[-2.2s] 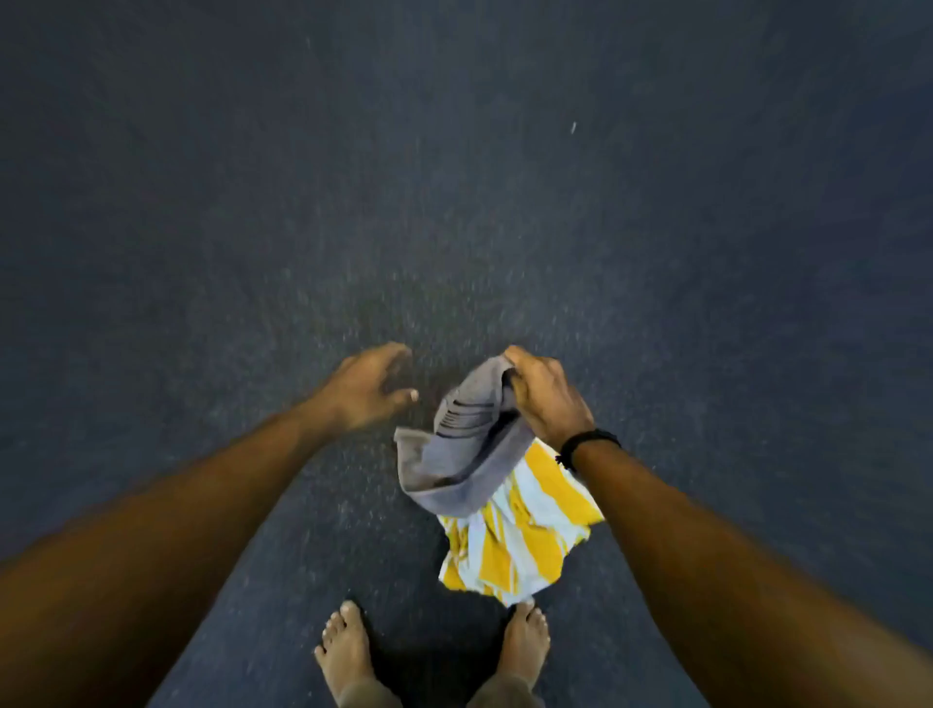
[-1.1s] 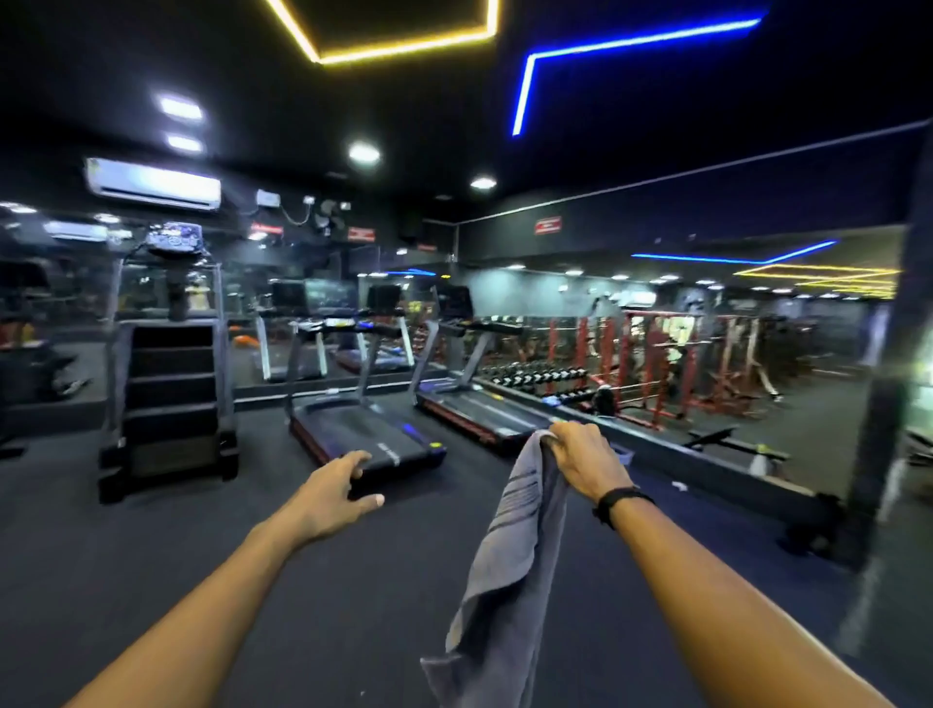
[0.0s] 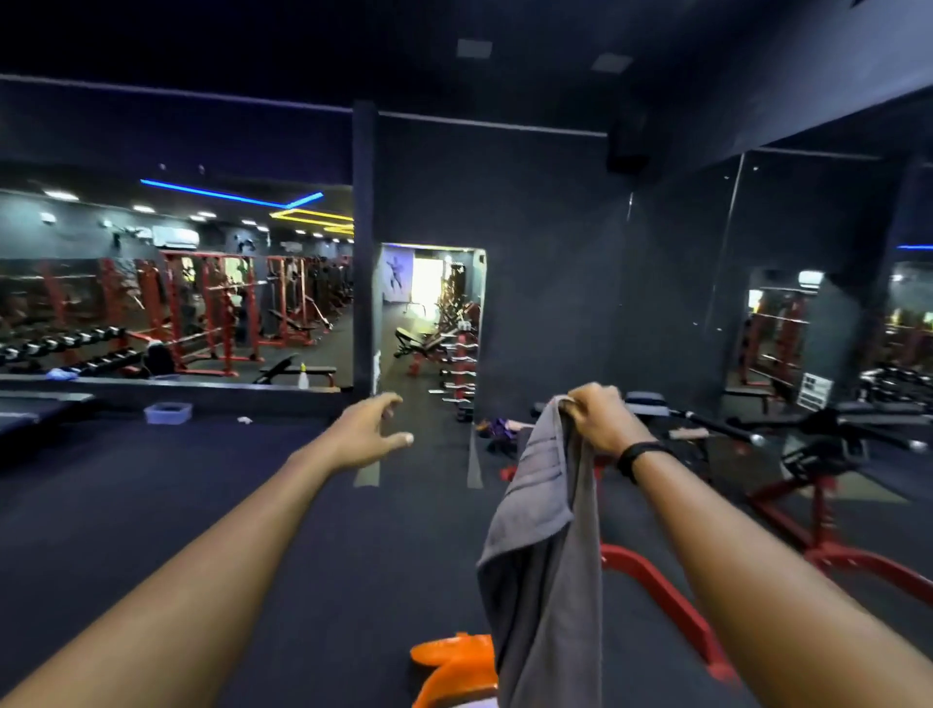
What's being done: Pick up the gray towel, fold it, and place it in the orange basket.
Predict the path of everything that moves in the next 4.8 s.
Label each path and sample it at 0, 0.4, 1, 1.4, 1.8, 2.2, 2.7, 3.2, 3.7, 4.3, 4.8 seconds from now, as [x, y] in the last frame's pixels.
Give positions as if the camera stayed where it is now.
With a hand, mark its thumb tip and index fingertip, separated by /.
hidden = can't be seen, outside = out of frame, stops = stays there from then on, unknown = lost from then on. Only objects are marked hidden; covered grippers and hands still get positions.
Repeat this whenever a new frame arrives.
gray towel: [545, 555] [658, 573] [616, 476] [566, 452] [530, 451] [559, 430] [571, 430] [566, 448] [540, 452] [549, 438] [544, 443]
left hand: [412, 440]/[398, 402] [538, 441]/[522, 411] [585, 457]/[572, 394] [539, 384]/[546, 387] [554, 378]/[537, 381] [472, 424]/[475, 422] [548, 395]/[541, 394] [534, 381]/[532, 396] [548, 377]/[548, 379] [544, 375]/[543, 370] [493, 369]/[496, 369]
right hand: [563, 402]/[569, 421] [668, 407]/[677, 429] [619, 364]/[636, 382] [601, 365]/[614, 378] [563, 350]/[566, 357] [577, 324]/[578, 333] [565, 333]/[570, 339] [594, 344]/[598, 345] [553, 379]/[554, 377] [548, 373]/[552, 380] [569, 376]/[580, 373]

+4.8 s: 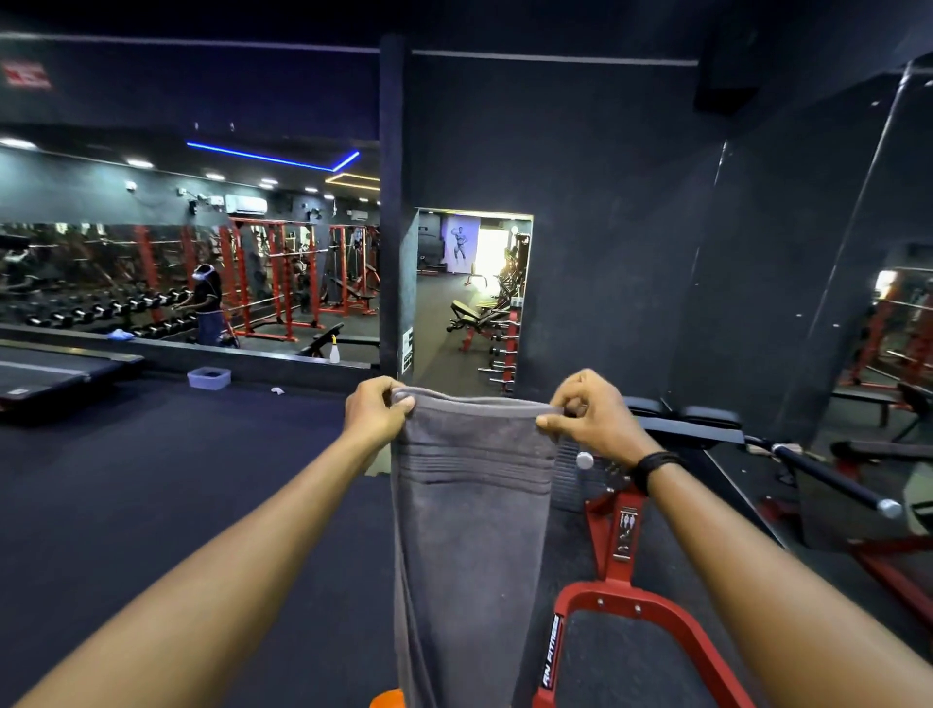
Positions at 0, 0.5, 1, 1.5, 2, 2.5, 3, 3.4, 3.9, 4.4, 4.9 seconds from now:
gray towel: [471, 547] [443, 541] [489, 430] [512, 517] [474, 567] [477, 552] [477, 548] [457, 527] [447, 489] [468, 505] [471, 493]
left hand: [409, 399]/[411, 400] [393, 372]/[389, 383] [462, 324]/[452, 313] [442, 402]/[447, 420] [462, 481]/[443, 487] [425, 473]/[417, 477] [421, 407]/[416, 416] [416, 368]/[412, 368] [399, 354]/[397, 350] [395, 360]/[391, 367] [407, 376]/[391, 352]
right hand: [538, 422]/[555, 421] [534, 413]/[558, 398] [547, 353]/[549, 338] [573, 403]/[562, 416] [553, 456]/[548, 466] [551, 462]/[541, 458] [563, 426]/[558, 432] [541, 395]/[534, 390] [534, 373]/[528, 358] [550, 374]/[547, 368] [552, 398]/[570, 379]

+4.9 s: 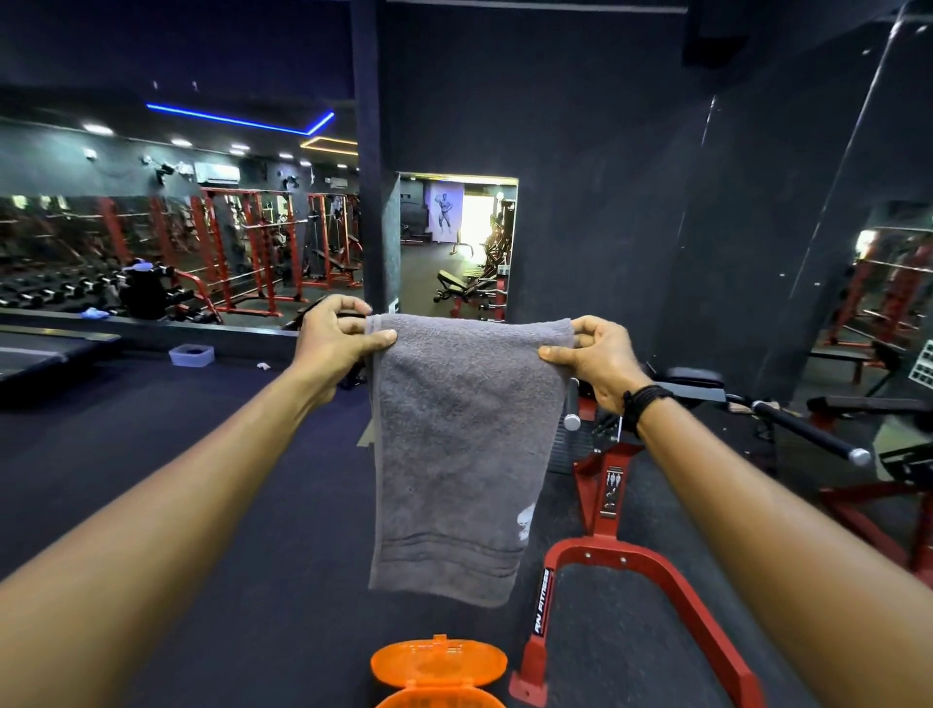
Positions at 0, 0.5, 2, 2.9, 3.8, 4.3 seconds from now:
gray towel: [459, 453] [457, 488] [454, 432] [452, 482] [426, 426] [491, 540]
left hand: [391, 339]/[373, 315] [394, 355]/[387, 348] [396, 361]/[379, 343] [406, 444]/[384, 435] [365, 408]/[356, 390] [365, 523]/[361, 504]
right hand: [538, 357]/[557, 337] [538, 373]/[552, 363] [530, 370]/[540, 347] [501, 444]/[521, 426] [475, 388]/[477, 364] [495, 505]/[513, 494]

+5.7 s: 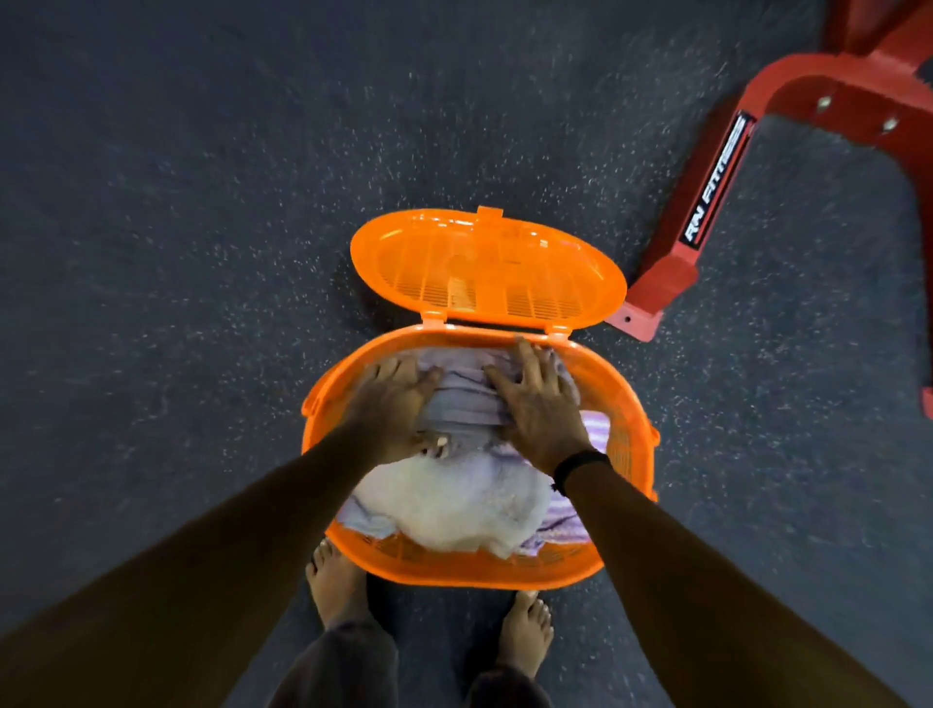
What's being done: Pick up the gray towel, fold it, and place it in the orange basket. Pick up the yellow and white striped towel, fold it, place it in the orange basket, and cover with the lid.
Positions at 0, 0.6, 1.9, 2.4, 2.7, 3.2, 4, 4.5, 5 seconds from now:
left hand: [445, 431]/[436, 362] [455, 430]/[453, 370] unknown

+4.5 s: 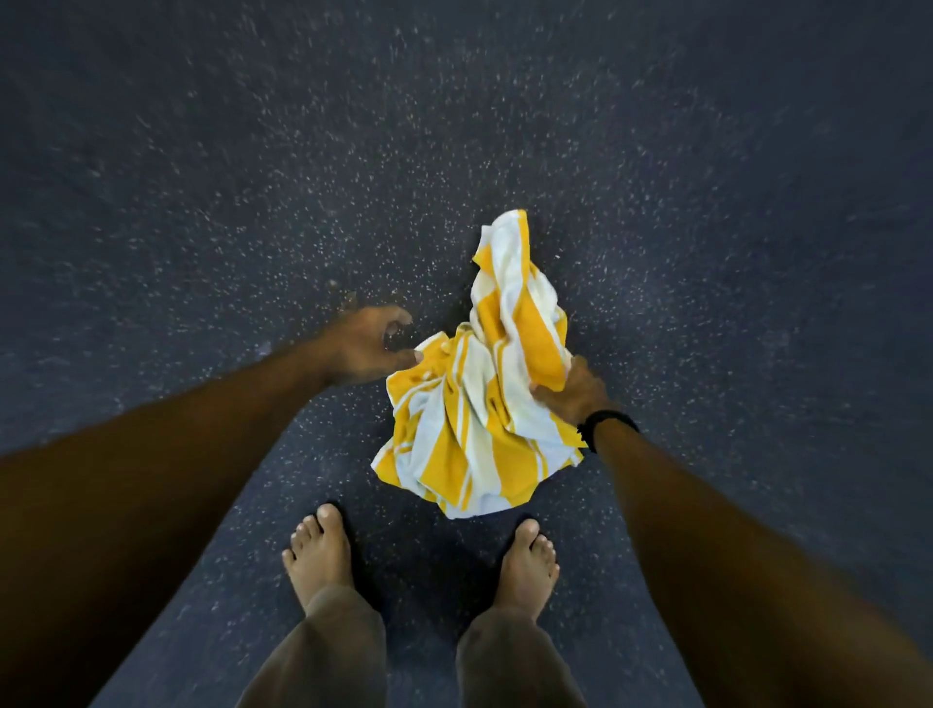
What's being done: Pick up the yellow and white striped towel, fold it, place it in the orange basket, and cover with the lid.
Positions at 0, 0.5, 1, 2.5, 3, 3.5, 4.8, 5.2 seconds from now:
yellow and white striped towel: [481, 401] [651, 362] hidden hidden hidden hidden hidden hidden
left hand: [419, 357]/[405, 319] [438, 11]/outside unknown
right hand: [540, 385]/[566, 371] outside unknown

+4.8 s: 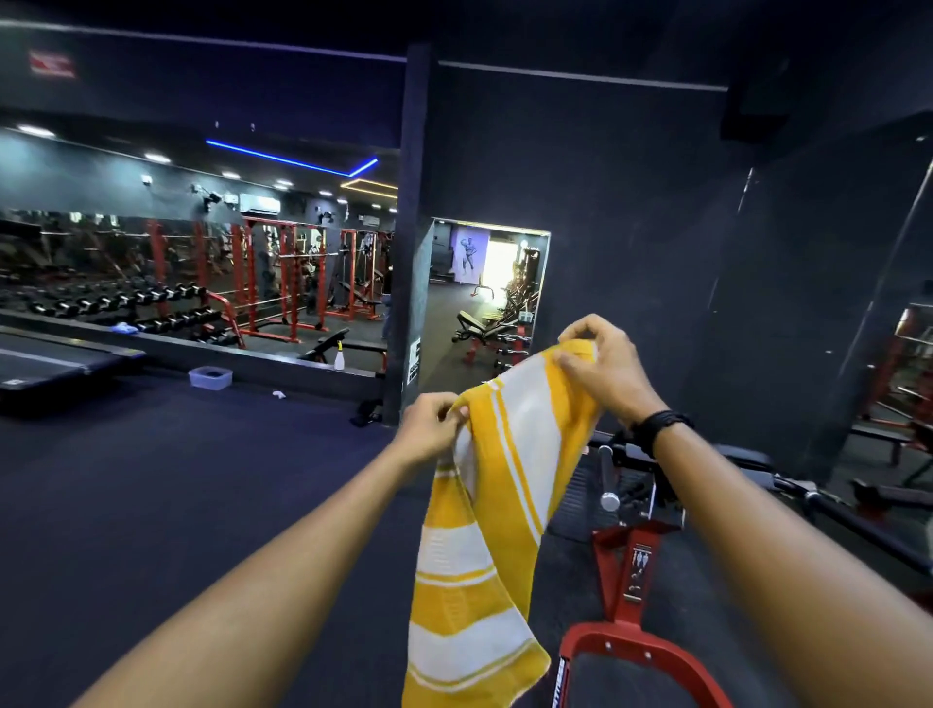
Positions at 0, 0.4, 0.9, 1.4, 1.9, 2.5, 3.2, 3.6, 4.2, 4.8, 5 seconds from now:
yellow and white striped towel: [488, 526] [482, 554] [487, 540] [525, 508] [487, 527] [478, 530] [447, 492] [439, 505] [481, 546] [496, 492] [506, 491]
left hand: [473, 407]/[465, 429] [481, 415]/[489, 416] [484, 404]/[473, 419] [442, 431]/[431, 442] [501, 399]/[498, 419] [490, 413]/[480, 425] [393, 341]/[410, 346] [353, 307]/[370, 307] [398, 402]/[386, 414] [439, 403]/[409, 411] [438, 343]/[436, 351]
right hand: [547, 357]/[553, 348] [521, 394]/[548, 403] [525, 407]/[530, 375] [552, 379]/[569, 389] [498, 403]/[511, 398] [526, 401]/[527, 406] [536, 486]/[533, 439] [558, 381]/[566, 351] [596, 434]/[610, 422] [601, 420]/[593, 432] [620, 360]/[609, 362]

